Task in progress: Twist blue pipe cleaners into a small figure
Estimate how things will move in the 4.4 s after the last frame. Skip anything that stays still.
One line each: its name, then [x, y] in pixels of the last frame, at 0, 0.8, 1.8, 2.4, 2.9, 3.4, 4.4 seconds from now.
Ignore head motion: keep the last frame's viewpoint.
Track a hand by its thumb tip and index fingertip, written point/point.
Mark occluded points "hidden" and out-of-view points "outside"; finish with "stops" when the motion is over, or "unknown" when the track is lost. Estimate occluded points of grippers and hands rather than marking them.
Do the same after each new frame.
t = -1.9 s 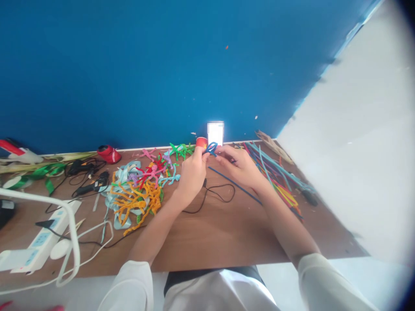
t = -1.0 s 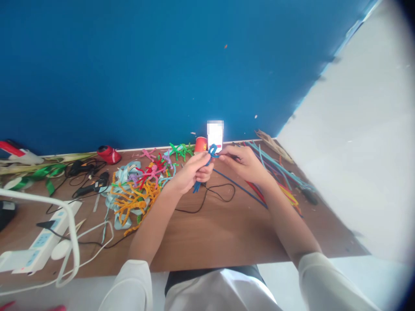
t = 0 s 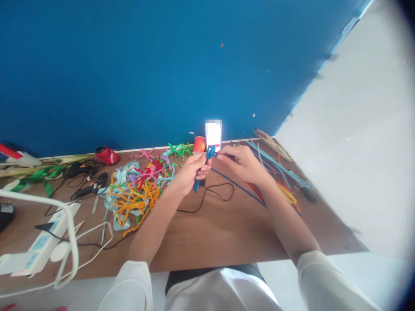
left hand: [212, 155]/[210, 164] [208, 149]/[207, 163] [212, 157]/[208, 151] [209, 155]/[208, 154] [205, 158]/[206, 157] unknown
right hand: [217, 157]/[217, 163] [216, 159]/[214, 164] [215, 156]/[209, 150] [215, 158]/[212, 148] [212, 159]/[209, 147] [212, 161]/[206, 144] [214, 161]/[209, 147]

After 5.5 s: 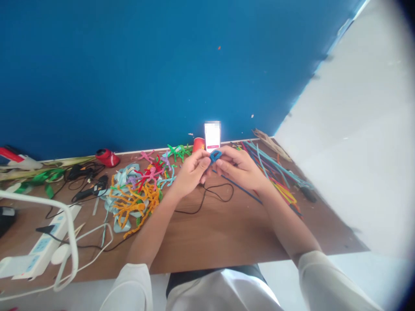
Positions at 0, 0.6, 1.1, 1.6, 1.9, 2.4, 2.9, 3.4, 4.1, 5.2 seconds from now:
twisted blue pipe cleaner figure: [213, 157] [211, 153] [210, 156] [209, 162] [207, 162] [211, 154] [209, 161] [208, 167] [214, 157] [212, 156]
left hand: [214, 158]/[214, 164] [206, 157]/[207, 154] [211, 156]/[208, 166] [210, 161]/[208, 172] [210, 155]/[213, 165] [209, 158]/[208, 164] [211, 158]/[208, 172] [214, 161]/[215, 171] [217, 156]/[215, 168] [213, 160]/[219, 154]
right hand: [217, 164]/[210, 160] [216, 157]/[217, 167] [217, 158]/[218, 167] [216, 161]/[209, 150] [216, 159]/[211, 155] [214, 159]/[206, 152] [215, 162]/[206, 155] [216, 162]/[211, 159] [221, 157]/[216, 158] [219, 160]/[216, 157]

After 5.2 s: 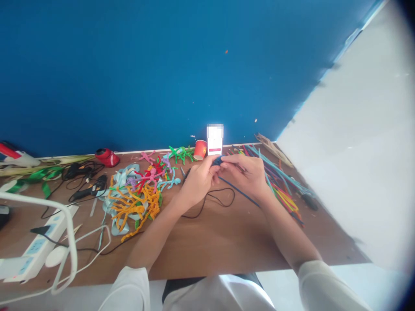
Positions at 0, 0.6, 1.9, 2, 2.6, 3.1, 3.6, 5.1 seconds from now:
twisted blue pipe cleaner figure: [216, 162] [214, 163] [214, 163] [214, 163] [215, 170] [211, 167] [212, 170] [217, 182]
left hand: [217, 166]/[223, 160] [213, 166]/[214, 163] [213, 162]/[213, 170] [211, 163]/[213, 169] [215, 166]/[214, 177] [212, 162]/[212, 170] [213, 164]/[208, 175] [219, 183]/[212, 191]
right hand: [223, 166]/[220, 163] [220, 165]/[218, 164] [219, 169]/[218, 161] [218, 169]/[216, 162] [222, 169]/[220, 158] [222, 170]/[218, 161] [225, 173]/[222, 167] [224, 178]/[233, 183]

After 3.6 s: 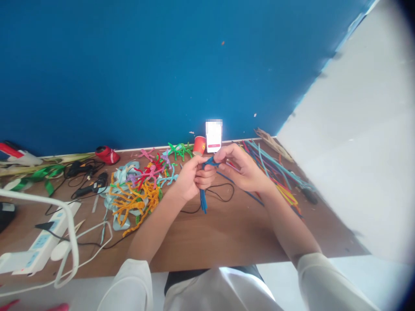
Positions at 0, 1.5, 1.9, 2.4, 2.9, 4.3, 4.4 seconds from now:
twisted blue pipe cleaner figure: [208, 164] [214, 176] [209, 172] [215, 162] [210, 155] [215, 164] [214, 165]
left hand: [210, 158]/[204, 169] [216, 177]/[209, 185] [210, 169]/[209, 176] [214, 166]/[215, 166] [210, 159]/[213, 154] [217, 158]/[217, 166] [216, 156]/[217, 166]
right hand: [221, 167]/[218, 161] [221, 172]/[230, 176] [217, 165]/[216, 170] [219, 156]/[221, 163] [217, 156]/[216, 162] [217, 167]/[215, 159] [219, 166]/[217, 159]

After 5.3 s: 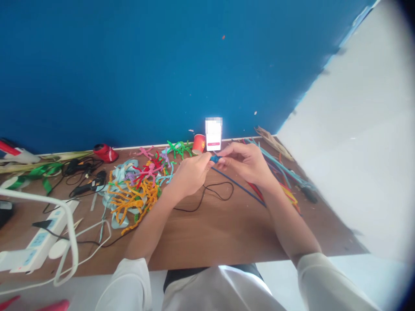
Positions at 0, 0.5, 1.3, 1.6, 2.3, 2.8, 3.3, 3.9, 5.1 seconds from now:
twisted blue pipe cleaner figure: [213, 159] [212, 158] [213, 157] [215, 157] [210, 154] [190, 147] [190, 144] [186, 143] [197, 145]
black hot glue gun: hidden hidden [200, 181] [200, 181] [200, 181] [190, 178] [191, 176] [232, 143] [227, 156]
left hand: [210, 161]/[210, 165] [210, 161]/[210, 165] [209, 161]/[210, 161] [214, 161]/[218, 152] [205, 158]/[208, 152] [197, 147]/[196, 147] [189, 142]/[195, 145] [180, 139]/[189, 147] [193, 144]/[203, 143]
right hand: [218, 163]/[219, 161] [216, 161]/[215, 162] [217, 161]/[218, 159] [219, 161]/[223, 166] [215, 160]/[214, 165] [196, 176]/[194, 172] [200, 177]/[195, 173] [233, 156]/[232, 146] [216, 164]/[217, 162]

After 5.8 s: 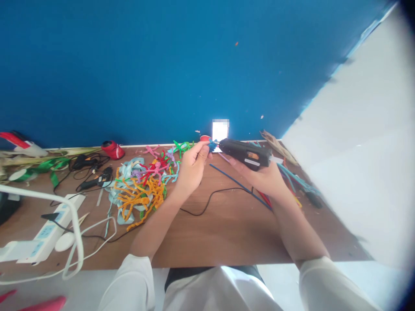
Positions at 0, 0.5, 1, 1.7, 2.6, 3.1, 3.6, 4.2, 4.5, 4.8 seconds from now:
twisted blue pipe cleaner figure: [212, 146] [212, 146] [209, 145] [197, 139] [208, 152] [222, 163] [222, 160] [222, 161] [222, 162] [223, 165]
black hot glue gun: [245, 154] [241, 155] [229, 163] [226, 159] [207, 186] stops
left hand: [209, 145]/[214, 144] [209, 146]/[214, 144] [205, 144]/[211, 146] [193, 141]/[197, 143] [204, 150]/[207, 156] [220, 162]/[218, 172] [218, 160]/[217, 170] [218, 159]/[218, 170] [220, 160]/[218, 171] [222, 162]/[216, 175]
right hand: [230, 160]/[226, 151] [229, 161]/[230, 162] [237, 155]/[232, 157] [228, 160]/[227, 158] [213, 174]/[212, 175] [224, 170]/[221, 158] [223, 168]/[220, 157] [226, 167]/[221, 157] [226, 169]/[221, 160] [228, 169]/[225, 165]

